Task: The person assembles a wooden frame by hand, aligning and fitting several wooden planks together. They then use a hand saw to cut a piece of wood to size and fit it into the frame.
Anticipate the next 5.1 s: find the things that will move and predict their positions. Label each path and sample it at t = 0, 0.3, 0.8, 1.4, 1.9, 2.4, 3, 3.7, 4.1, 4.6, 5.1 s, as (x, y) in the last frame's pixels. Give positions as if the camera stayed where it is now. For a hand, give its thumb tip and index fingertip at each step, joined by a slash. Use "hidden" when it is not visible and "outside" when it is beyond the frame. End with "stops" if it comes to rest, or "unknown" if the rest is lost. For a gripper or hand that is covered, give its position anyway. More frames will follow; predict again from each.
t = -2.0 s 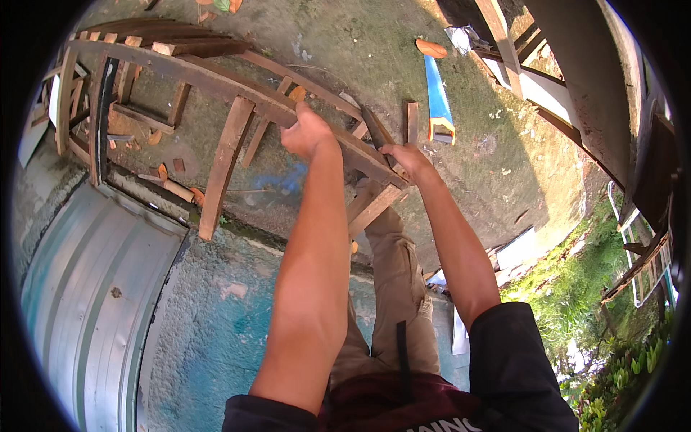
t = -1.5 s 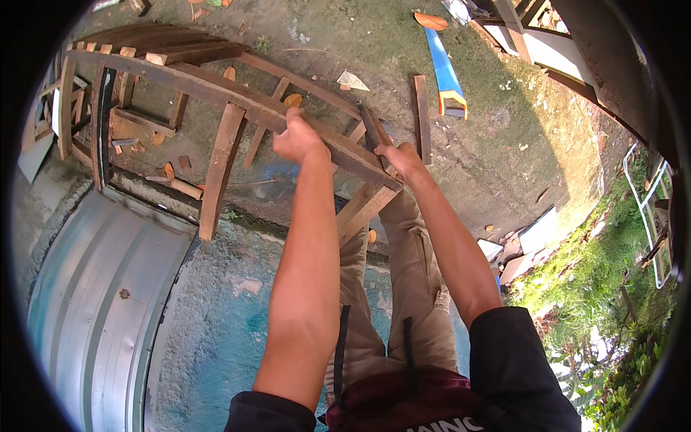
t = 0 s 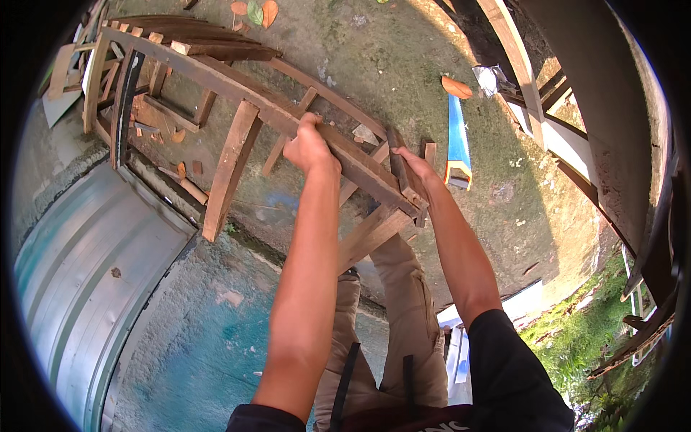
large wooden frame: (248, 95) (250, 106) (251, 93) (279, 90) stops
short wooden plank: (430, 162) (430, 162) (430, 162) (430, 162) (452, 136) (392, 167) (322, 146) (322, 147) (308, 147) (308, 162) (316, 152)
left hand: (313, 117)/(309, 123) (314, 124)/(312, 129) (319, 115)/(318, 123) (273, 224)/(281, 217) (321, 233)/(322, 230) (316, 215)/(314, 209) (295, 179)/(295, 170) (252, 178)/(244, 177) (271, 178)/(274, 170) (280, 180)/(284, 173) (275, 181)/(281, 169)
right hand: (392, 152)/(400, 157) (391, 156)/(399, 164) (410, 141)/(412, 146) (427, 219)/(437, 218) (426, 195)/(444, 189) (383, 226)/(382, 215) (326, 196)/(322, 182) (321, 201)/(320, 178) (318, 209)/(312, 195) (316, 210)/(314, 191) (320, 196)/(320, 185)

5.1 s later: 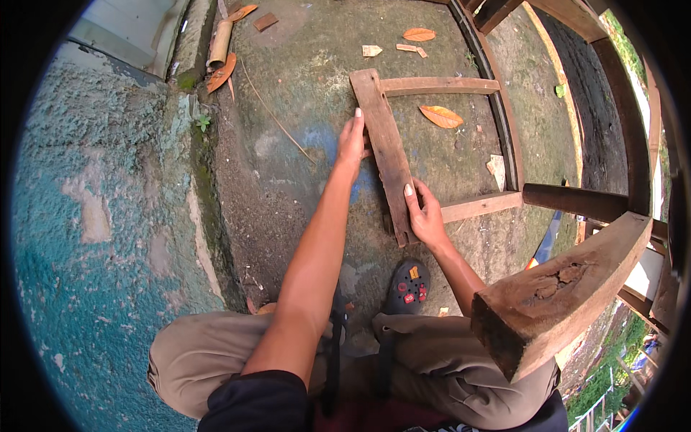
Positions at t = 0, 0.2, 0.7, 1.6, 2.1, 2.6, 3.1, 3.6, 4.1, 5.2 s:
left hand: (365, 110)/(364, 116) (374, 100)/(366, 100) (370, 112)/(370, 114) (354, 90)/(358, 89) (368, 86)/(359, 82) (368, 89)/(352, 85) (371, 88)/(355, 80) (372, 87)/(350, 83) (369, 88)/(356, 80) (366, 87)/(362, 74)
right hand: (406, 188)/(406, 178) (410, 187)/(407, 177) (409, 186)/(407, 175) (408, 187)/(408, 175) (406, 185)/(406, 175) (404, 184)/(408, 169) (382, 204)/(411, 164) stops

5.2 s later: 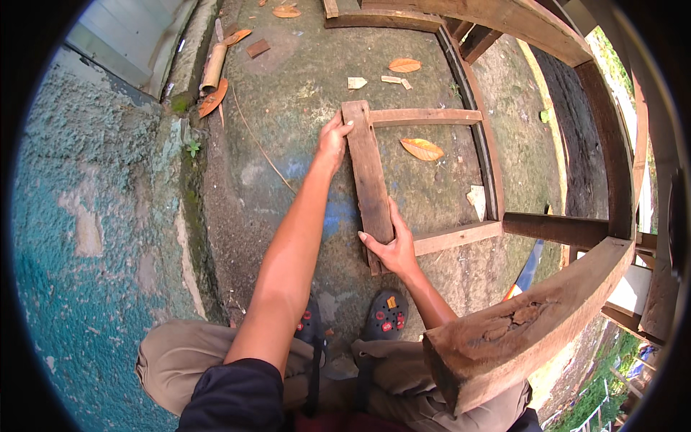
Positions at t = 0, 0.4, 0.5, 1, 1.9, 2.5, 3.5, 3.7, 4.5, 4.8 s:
short wooden plank: (369, 181) (370, 181) (365, 181) (371, 181) (371, 180) (405, 177) (390, 180) (393, 178) (380, 190) (384, 190)
left hand: (351, 120)/(348, 106) (350, 121)/(345, 106) (350, 121)/(345, 105) (355, 120)/(343, 107) (355, 117)/(346, 106) (336, 110)/(340, 109) (351, 114)/(338, 109) (357, 117)/(340, 110) (378, 142)/(384, 142) (366, 146)/(387, 146)
right hand: (363, 235)/(390, 197) (364, 234)/(390, 197) (363, 233)/(388, 198) (365, 232)/(391, 194) (362, 231)/(388, 194) (426, 217)/(396, 205) (414, 216)/(385, 209) (417, 214)/(387, 207) (381, 232)/(412, 201) (378, 231)/(403, 204)

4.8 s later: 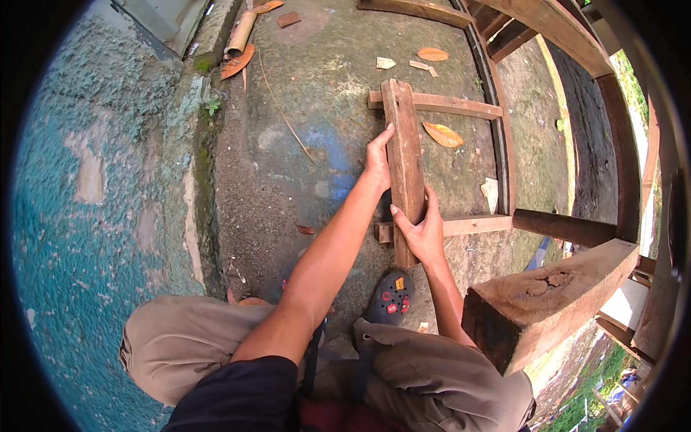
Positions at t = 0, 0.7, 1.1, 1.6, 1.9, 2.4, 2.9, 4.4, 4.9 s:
short wooden plank: (405, 167) (400, 168) (395, 165) (394, 164) (393, 163) (392, 164) (392, 163) (390, 158) (379, 154)
left hand: (392, 123)/(412, 126) (384, 111)/(383, 117) (362, 91)/(372, 101) (375, 92)/(374, 100) (383, 97)/(370, 95) (384, 96)/(368, 93) (384, 95)/(370, 92) (379, 97)/(366, 92) (371, 116)/(364, 136)
right hand: (396, 208)/(422, 184) (409, 188)/(407, 181) (403, 187)/(399, 179) (401, 186)/(398, 178) (401, 185)/(397, 178) (400, 185)/(396, 177) (399, 184)/(395, 175) (368, 214)/(414, 179) (360, 211)/(403, 180)

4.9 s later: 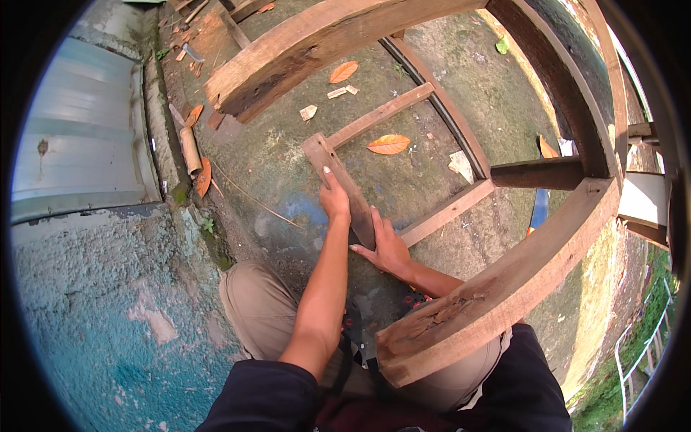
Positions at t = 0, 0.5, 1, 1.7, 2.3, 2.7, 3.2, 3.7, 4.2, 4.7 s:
hand saw with orange and yellow handle: (539, 210) (539, 210) (539, 210) (539, 220) (473, 236) (500, 201) (491, 217) (477, 240) (451, 278) (390, 261)
right hand: (354, 250)/(376, 206) (468, 226)/(490, 216) (513, 246)/(520, 246) (488, 338)/(487, 337) (499, 243)/(504, 235) (490, 212)/(494, 201) (505, 227)/(511, 218) (533, 267)/(541, 240) (470, 342)/(469, 336) (346, 282)/(346, 284)

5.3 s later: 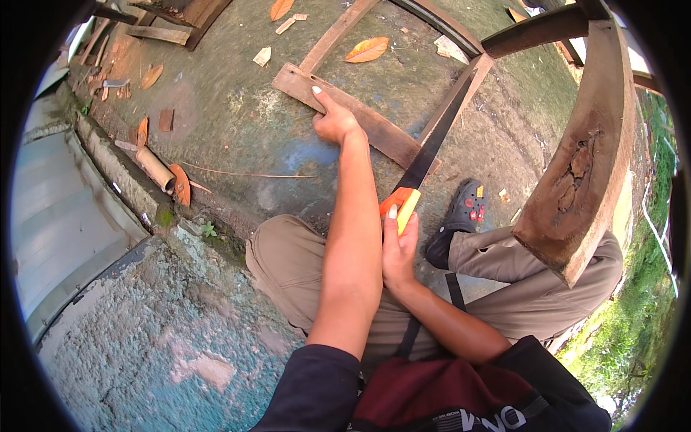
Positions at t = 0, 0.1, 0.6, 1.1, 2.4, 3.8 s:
hand saw with orange and yellow handle: (425, 157) (427, 158) (424, 157) (422, 157) (405, 182) (440, 60)
left hand: (315, 87)/(335, 107) (315, 87)/(335, 108) (313, 87)/(333, 109) (311, 88)/(329, 111) (311, 87)/(332, 111) (311, 93)/(325, 119)
right hand: (391, 211)/(389, 211) (391, 211)/(390, 211) (388, 210)/(386, 211) (378, 213)/(381, 213) (371, 237)/(364, 244) (478, 74)/(475, 69)

